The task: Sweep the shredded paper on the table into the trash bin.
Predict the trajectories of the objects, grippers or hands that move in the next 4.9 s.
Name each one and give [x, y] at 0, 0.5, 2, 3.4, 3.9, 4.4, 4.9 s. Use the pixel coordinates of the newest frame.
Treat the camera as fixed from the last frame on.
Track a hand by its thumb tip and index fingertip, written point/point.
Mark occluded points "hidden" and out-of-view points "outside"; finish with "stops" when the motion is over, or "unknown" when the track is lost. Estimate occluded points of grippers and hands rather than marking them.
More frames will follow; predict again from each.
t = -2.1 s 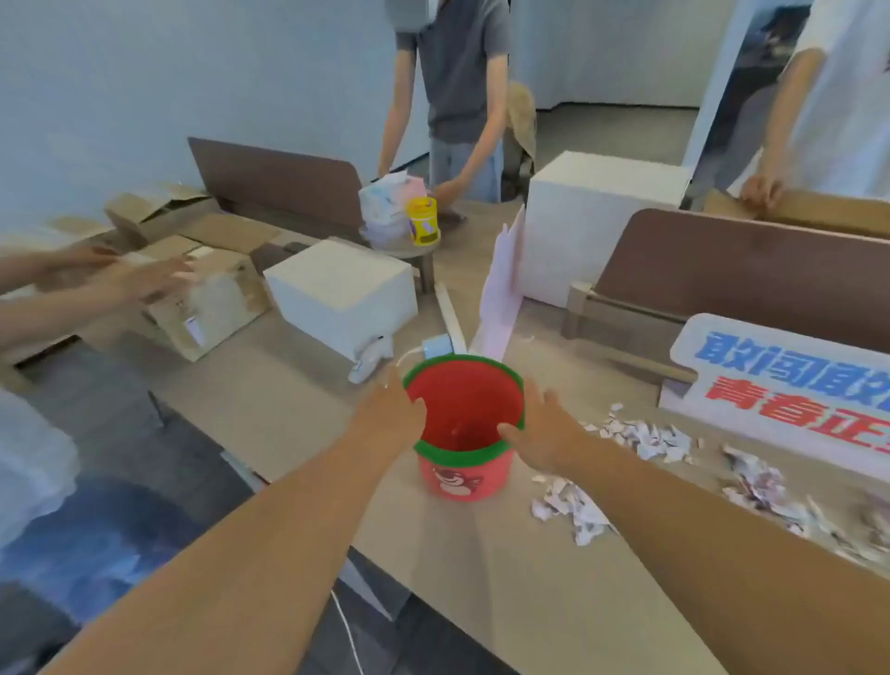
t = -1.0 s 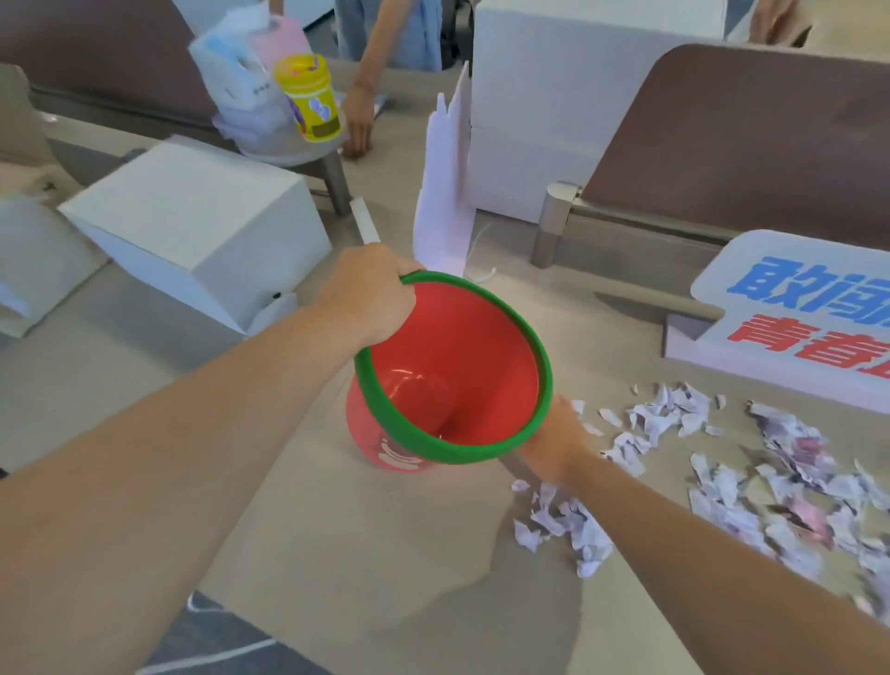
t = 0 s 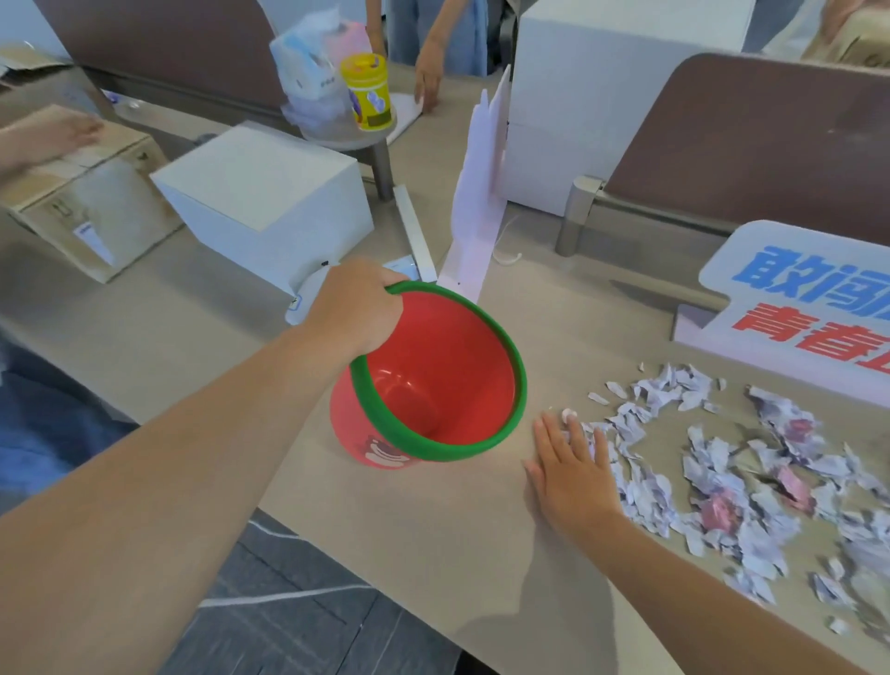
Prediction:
red trash bin with green rim: [428, 377] [461, 395] [449, 392] [481, 438] [482, 429] [511, 392] [502, 418]
shredded paper scraps: [633, 473] [641, 471] [724, 493] [724, 493] [724, 493] [659, 410] [647, 404]
left hand: [383, 299]/[409, 298] [459, 308]/[479, 284] [447, 300]/[463, 280] [505, 349]/[518, 321] [495, 341]/[513, 318] [522, 305]/[536, 289] [495, 326]/[511, 305]
right hand: [534, 448]/[547, 444] [531, 471]/[558, 408] [515, 350]/[501, 356] [578, 433]/[564, 422] [560, 500]/[587, 453] [593, 411]/[594, 394] [629, 381]/[624, 405]

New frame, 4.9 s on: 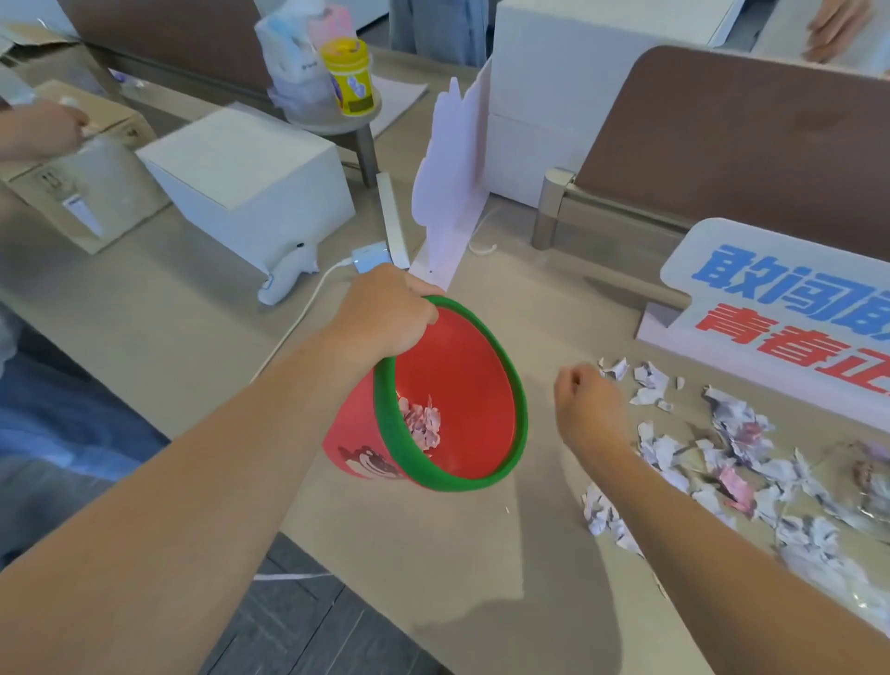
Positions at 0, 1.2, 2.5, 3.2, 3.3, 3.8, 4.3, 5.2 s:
red trash bin with green rim: [431, 398] [399, 442] [498, 405] [512, 379] [509, 379] [507, 387] [505, 401] [529, 396]
shredded paper scraps: [591, 397] [661, 512] [686, 482] [645, 433] [647, 447] [650, 402] [729, 516] [716, 458]
left hand: [428, 308]/[448, 289] [397, 352]/[417, 326] [507, 312]/[525, 306] [519, 287]/[540, 276] [519, 289]/[540, 277] [519, 300]/[543, 286] [529, 311]/[555, 295] [544, 312]/[574, 307]
right hand: [571, 371]/[564, 395] [521, 518]/[511, 526] [573, 447]/[606, 413] [589, 407]/[594, 401] [591, 426]/[599, 422] [635, 361]/[613, 388] [565, 393]/[563, 378] [606, 417]/[662, 382]

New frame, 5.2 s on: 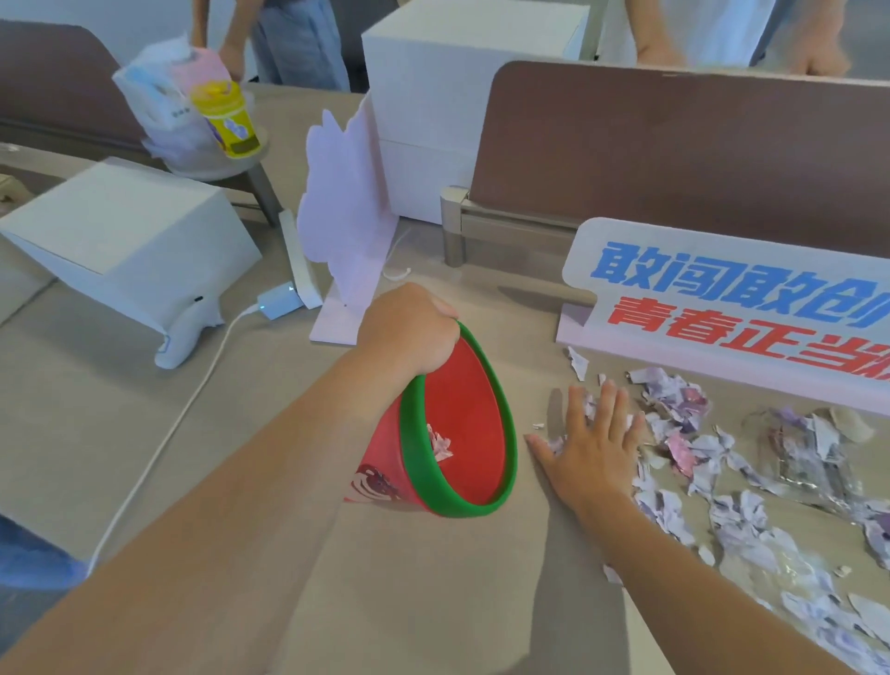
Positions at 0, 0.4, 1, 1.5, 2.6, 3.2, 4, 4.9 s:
red trash bin with green rim: [437, 426] [431, 405] [423, 434] [413, 436] [498, 552] [497, 504] [564, 529] [530, 520]
shredded paper scraps: [633, 452] [600, 415] [561, 460] [429, 446] [657, 524] [640, 470] [564, 518] [718, 453]
left hand: [438, 337]/[466, 327] [426, 314]/[454, 312] [430, 335]/[443, 333] [414, 338]/[442, 312] [498, 434]/[525, 402] [483, 400]/[495, 368] [559, 409]/[567, 379] [500, 411]/[516, 379]
right hand: [533, 427]/[580, 382] [519, 400]/[546, 369] [532, 454]/[539, 454] [456, 420]/[459, 428] [564, 551]/[599, 488] [594, 467]/[602, 458] [535, 461]/[536, 495] [611, 474]/[604, 481]

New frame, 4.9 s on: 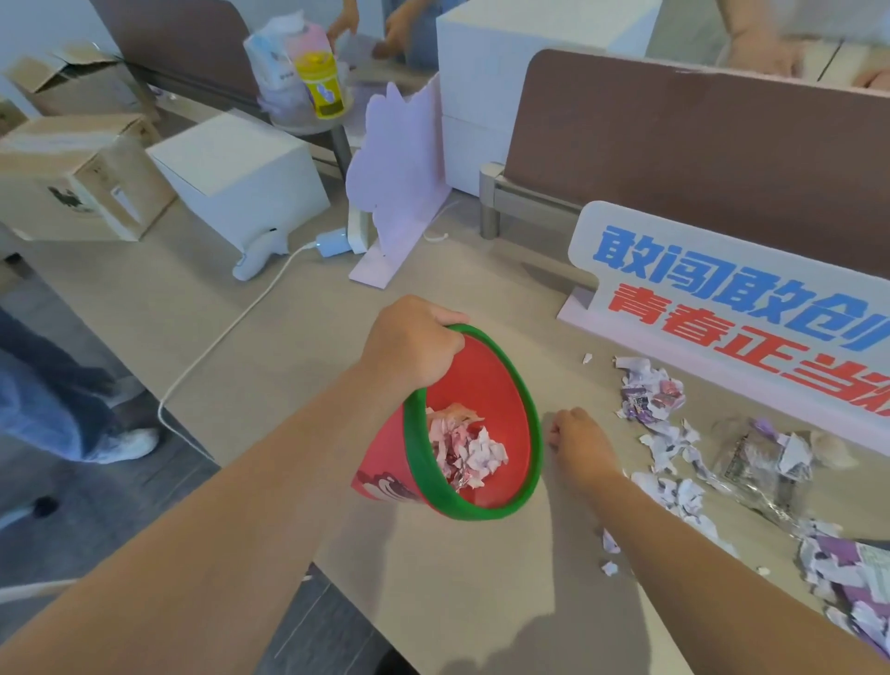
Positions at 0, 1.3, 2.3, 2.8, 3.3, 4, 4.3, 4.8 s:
red trash bin with green rim: [453, 427] [481, 395] [492, 410] [474, 415] [491, 443] [516, 425] stops
shredded paper scraps: [665, 438] [649, 392] [613, 471] [490, 427] [522, 467] [679, 538] [679, 550] [695, 517]
left hand: [448, 336]/[471, 318] [489, 304]/[507, 303] [501, 324]/[522, 306] [492, 331]/[514, 312] [537, 360]/[560, 341] [535, 344]/[562, 326] [542, 349]/[569, 331] [535, 346]/[564, 327]
right hand: [564, 436]/[554, 440] [610, 405]/[610, 393] [587, 460]/[598, 461] [486, 380]/[491, 397] [522, 415]/[536, 430] [594, 478]/[596, 450] [628, 541]/[634, 508] [617, 481]/[665, 452]

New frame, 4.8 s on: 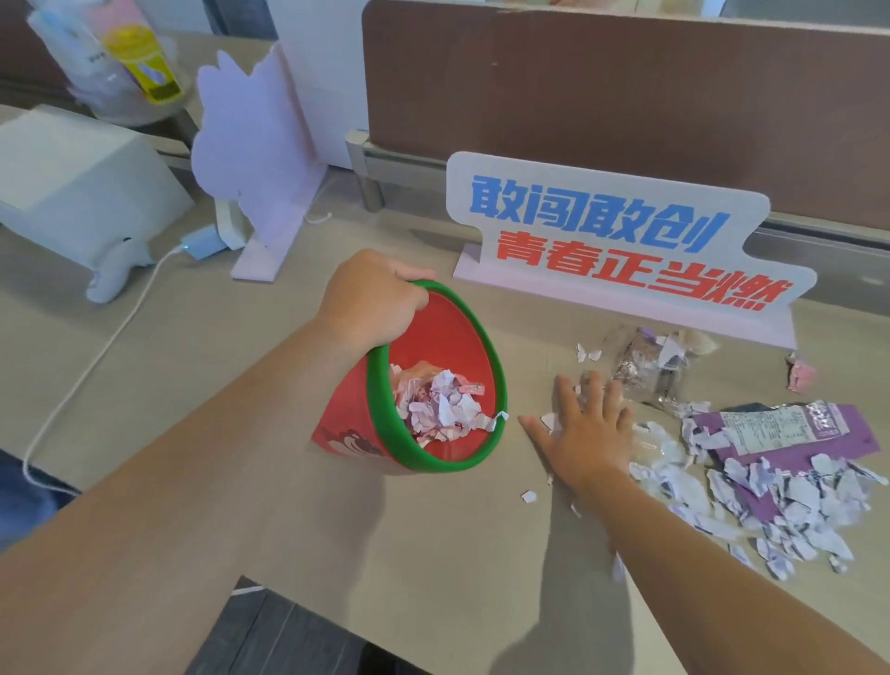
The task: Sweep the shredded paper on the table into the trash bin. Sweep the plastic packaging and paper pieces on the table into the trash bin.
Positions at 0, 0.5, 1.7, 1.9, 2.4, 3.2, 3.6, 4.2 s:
red trash bin with green rim: [416, 381] [418, 379] [392, 391] [389, 391] [413, 404] [423, 405] [421, 364] [407, 346]
shredded paper scraps: [591, 425] [590, 400] [653, 520] [653, 520] [653, 520] [653, 520] [592, 416] [529, 336]
clear plastic packaging with barcode: [649, 366] [605, 382] [456, 361] [421, 356] [442, 369] [466, 378] [452, 338] [432, 322]
crumpled clear plastic wrapper: [648, 448] [635, 430] hidden hidden [419, 426] [423, 432] [423, 377] [417, 349]
left hand: [416, 301]/[441, 277] [415, 298]/[440, 274] [384, 304]/[412, 280] [387, 304]/[410, 280] [426, 317]/[451, 294] [433, 317]/[463, 297] [419, 278]/[446, 263] [411, 257]/[429, 244]
right hand: [527, 413]/[564, 377] [569, 419]/[560, 405] unknown

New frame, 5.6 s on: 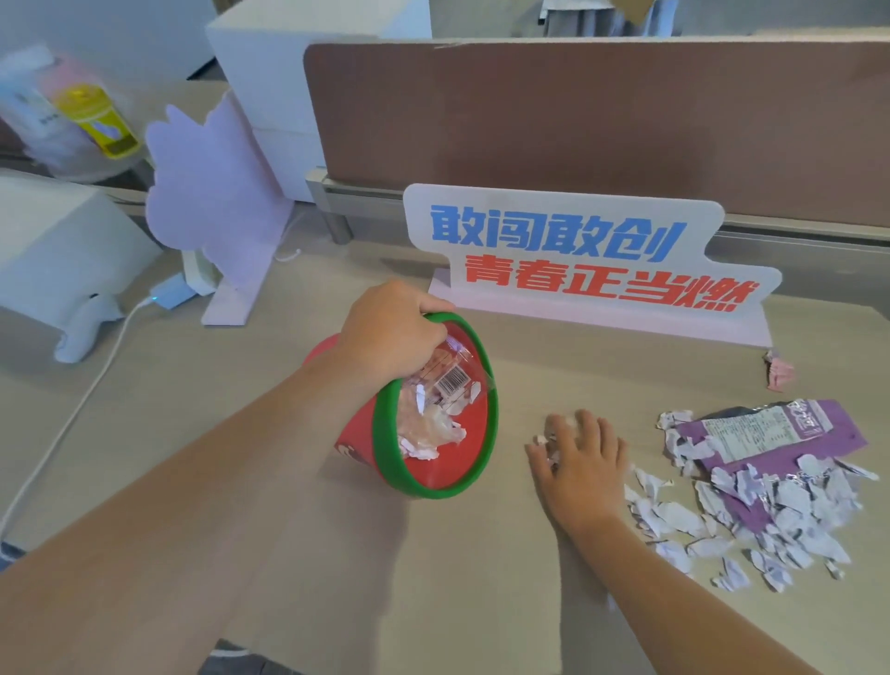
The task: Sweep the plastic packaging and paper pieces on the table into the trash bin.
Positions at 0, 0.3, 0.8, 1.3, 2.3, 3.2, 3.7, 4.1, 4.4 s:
red trash bin with green rim: [419, 408] [407, 417] [388, 432] [404, 452] [431, 480] [442, 489] [434, 485] [446, 426] [443, 434]
shredded paper scraps: [570, 448] [572, 433] [401, 412] [727, 552] [679, 537] [551, 455] [455, 489] [452, 441] [445, 473]
clear plastic packaging with barcode: [446, 379] [431, 383] [404, 381] [433, 425] [472, 446] [463, 449] [462, 441] [466, 388] [448, 401]
crumpled clear plastic wrapper: [426, 422] [414, 432] [399, 449] [407, 470] [448, 492] [451, 503] [461, 505] [475, 447] [407, 461]
left hand: [437, 320]/[457, 305] [412, 328]/[436, 310] [389, 341]/[415, 315] [412, 360]/[436, 337] [459, 386]/[480, 366] [420, 393]/[436, 360] [422, 386]/[442, 358] [368, 369]/[397, 324] [354, 395]/[371, 362]
right hand: [533, 443]/[548, 423] [557, 446]/[559, 442] [405, 389]/[403, 387] [541, 458]/[531, 438] [581, 543]/[645, 477] [508, 430]/[509, 439] [558, 438]/[539, 422] [558, 479]/[562, 447] [548, 500]/[542, 448]

